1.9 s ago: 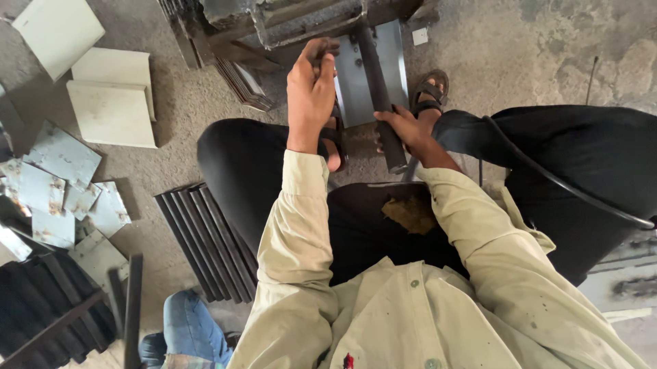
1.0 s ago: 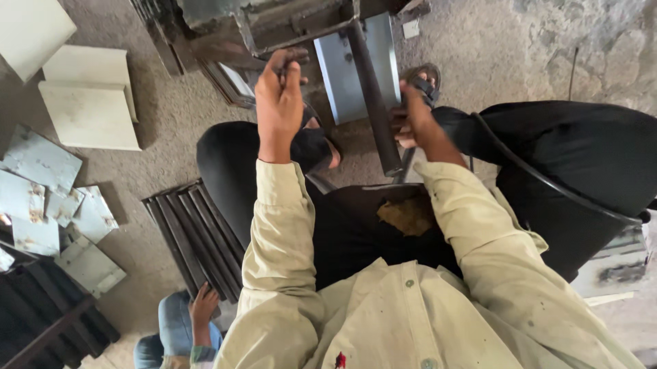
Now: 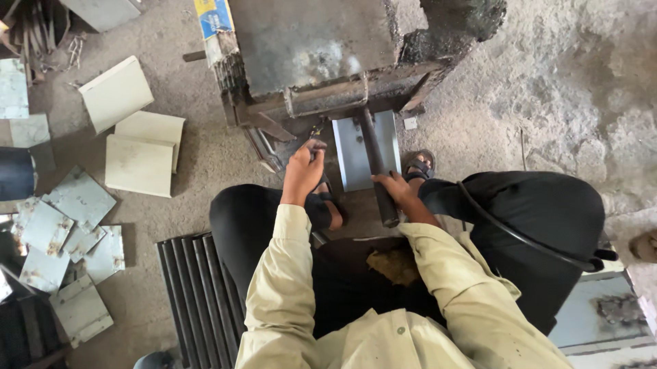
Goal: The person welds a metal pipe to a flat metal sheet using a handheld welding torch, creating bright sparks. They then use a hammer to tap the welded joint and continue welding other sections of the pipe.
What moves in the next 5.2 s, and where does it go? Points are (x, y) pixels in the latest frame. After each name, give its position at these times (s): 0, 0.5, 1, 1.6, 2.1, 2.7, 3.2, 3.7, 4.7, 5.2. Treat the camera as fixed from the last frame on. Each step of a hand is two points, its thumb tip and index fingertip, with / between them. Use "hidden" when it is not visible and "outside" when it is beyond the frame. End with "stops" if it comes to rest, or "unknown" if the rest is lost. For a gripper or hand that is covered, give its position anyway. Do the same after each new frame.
dark metal pipe with attached grey sheet blade: (375, 156) (370, 148) (362, 146) (364, 138) (360, 167) (363, 167) (360, 168) (363, 168) (363, 162) (363, 162)
left hand: (320, 149)/(323, 145) (317, 144)/(319, 137) (306, 145)/(310, 138) (303, 157)/(307, 151) (312, 153)/(316, 148) (302, 156)/(308, 152) (311, 147)/(312, 141) (311, 149)/(313, 145) (246, 138)/(259, 131) (255, 137)/(269, 130)
right hand: (375, 176)/(390, 172) (376, 176)/(386, 172) (369, 179)/(376, 173) (373, 177)/(380, 164) (376, 202)/(379, 189) (368, 202)/(373, 188) (365, 206)/(368, 189) (367, 190)/(371, 189) (499, 116)/(500, 114) (476, 121)/(473, 120)

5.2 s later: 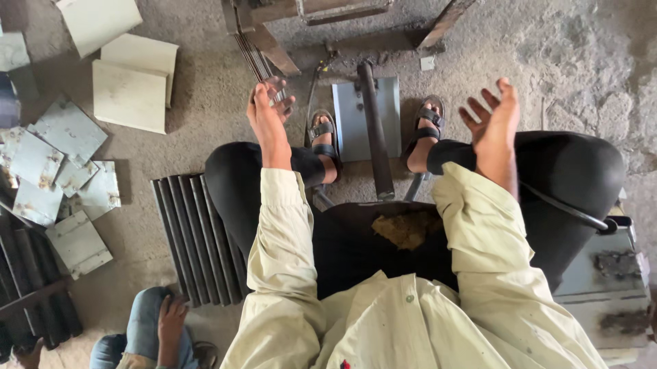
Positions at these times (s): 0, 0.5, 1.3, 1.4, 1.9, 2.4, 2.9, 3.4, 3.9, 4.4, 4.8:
dark metal pipe with attached grey sheet blade: (374, 123) (374, 123) (369, 130) (369, 132) (377, 124) (378, 131) (382, 129) (391, 127) (504, 147) (613, 125) (421, 26)
left hand: (258, 86)/(274, 79) (261, 88)/(277, 81) (303, 106)/(313, 106) (344, 129)/(342, 134) (371, 167)/(363, 169) (354, 131)/(349, 131) (390, 156)/(384, 166) (403, 169)/(399, 166) (449, 290)/(452, 205) unknown
right hand: (504, 83)/(500, 82) (510, 91)/(503, 89) (371, 175)/(373, 179) (370, 176)/(370, 182) (370, 174)/(366, 178) (437, 123)/(422, 131) (434, 107)/(425, 117) (406, 110)/(398, 114) (497, 140)/(482, 129) outside outside

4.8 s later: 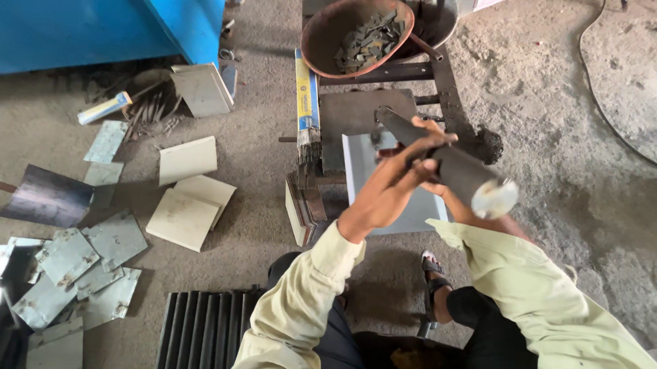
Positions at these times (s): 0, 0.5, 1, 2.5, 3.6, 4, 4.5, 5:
black welding electrode holder with rod: outside outside outside outside (503, 215) (496, 216) (513, 219) (519, 231)
reddish bowl of metal pieces: (357, 36) (357, 36) (353, 28) (350, 59) stops
small dark metal piece: hidden hidden hidden (349, 132) (371, 146) (374, 146) stops
left hand: (430, 160)/(448, 142) (346, 96)/(340, 71) (361, 74)/(363, 70) (360, 132)/(355, 132) (377, 153)/(379, 146) (371, 152)/(372, 154) (385, 149)/(378, 150) (377, 145)/(378, 142)
right hand: (426, 119)/(404, 140) (427, 126)/(397, 142) (453, 215)/(438, 219) (584, 340)/(544, 361) (474, 214)/(517, 204) (472, 217)/(513, 205) (486, 224)/(523, 215) (493, 225)/(534, 220)

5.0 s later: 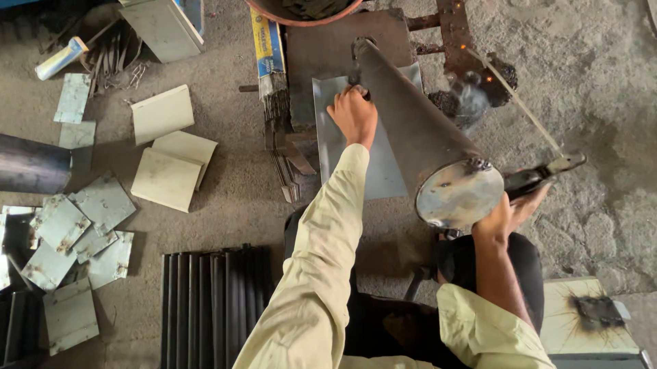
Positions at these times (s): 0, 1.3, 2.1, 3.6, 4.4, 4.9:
black welding electrode holder with rod: (529, 180) (444, 200) (505, 155) (513, 153) (529, 172) (494, 160)
left hand: (364, 96)/(365, 92) (367, 90)/(363, 92) (360, 98)/(360, 90) (359, 94)/(359, 92) (353, 98)/(356, 93) (351, 94)/(353, 91)
right hand: (494, 182)/(543, 174) (495, 180)/(467, 158) (457, 178)/(461, 165) (462, 173)/(476, 166) (508, 157)/(529, 162) (462, 164)/(506, 154)

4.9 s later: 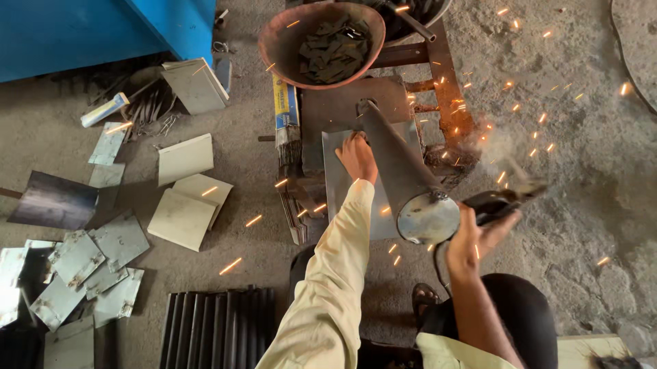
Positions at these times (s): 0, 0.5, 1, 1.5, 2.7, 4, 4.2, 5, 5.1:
black welding electrode holder with rod: (498, 205) (443, 188) (439, 189) (448, 206) (441, 207) (451, 214) stops
left hand: (364, 139)/(366, 137) (374, 139)/(365, 131) (369, 142)/(362, 135) (373, 144)/(364, 134) (369, 147)/(361, 140) (378, 145)/(370, 137) (375, 143)/(368, 137) stops
right hand: (467, 207)/(511, 200) (426, 194)/(434, 185) (415, 199)/(427, 187) (432, 210)/(444, 202) (424, 213)/(431, 206) (443, 214)/(439, 208) (440, 214)/(441, 208) (439, 212)/(444, 211) (441, 213)/(447, 211)

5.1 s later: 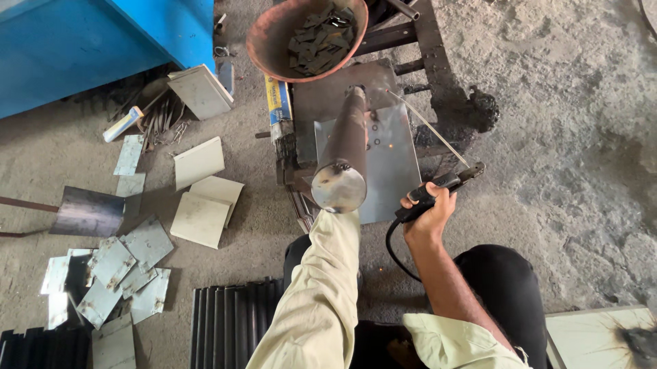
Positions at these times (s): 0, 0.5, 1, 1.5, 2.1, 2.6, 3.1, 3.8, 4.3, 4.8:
dark metal pipe with attached grey sheet blade: (352, 149) (342, 148) (360, 136) (361, 144) (346, 138) (349, 143) (347, 146) (345, 148) (345, 147) (339, 148)
black welding electrode holder with rod: (439, 190) (440, 189) (442, 189) (441, 184) (427, 188) (422, 185) (420, 186) (427, 187) (444, 178) (416, 178)
small dark metal piece: hidden (359, 127) hidden hidden (373, 119) stops
left hand: (367, 126)/(358, 116) (363, 123)/(349, 115) (364, 130)/(352, 113) (380, 147)/(345, 100) (357, 139)/(335, 107) (359, 143)/(333, 111) (360, 149)/(340, 118) stops
right hand: (432, 187)/(440, 185) (431, 185)/(441, 182) (436, 184)/(444, 181) (427, 183)/(444, 176) (406, 189)/(428, 184) (395, 191)/(419, 187) (395, 192)/(418, 188) (405, 194)/(424, 186) (418, 184)/(442, 171) (390, 187)/(418, 179)

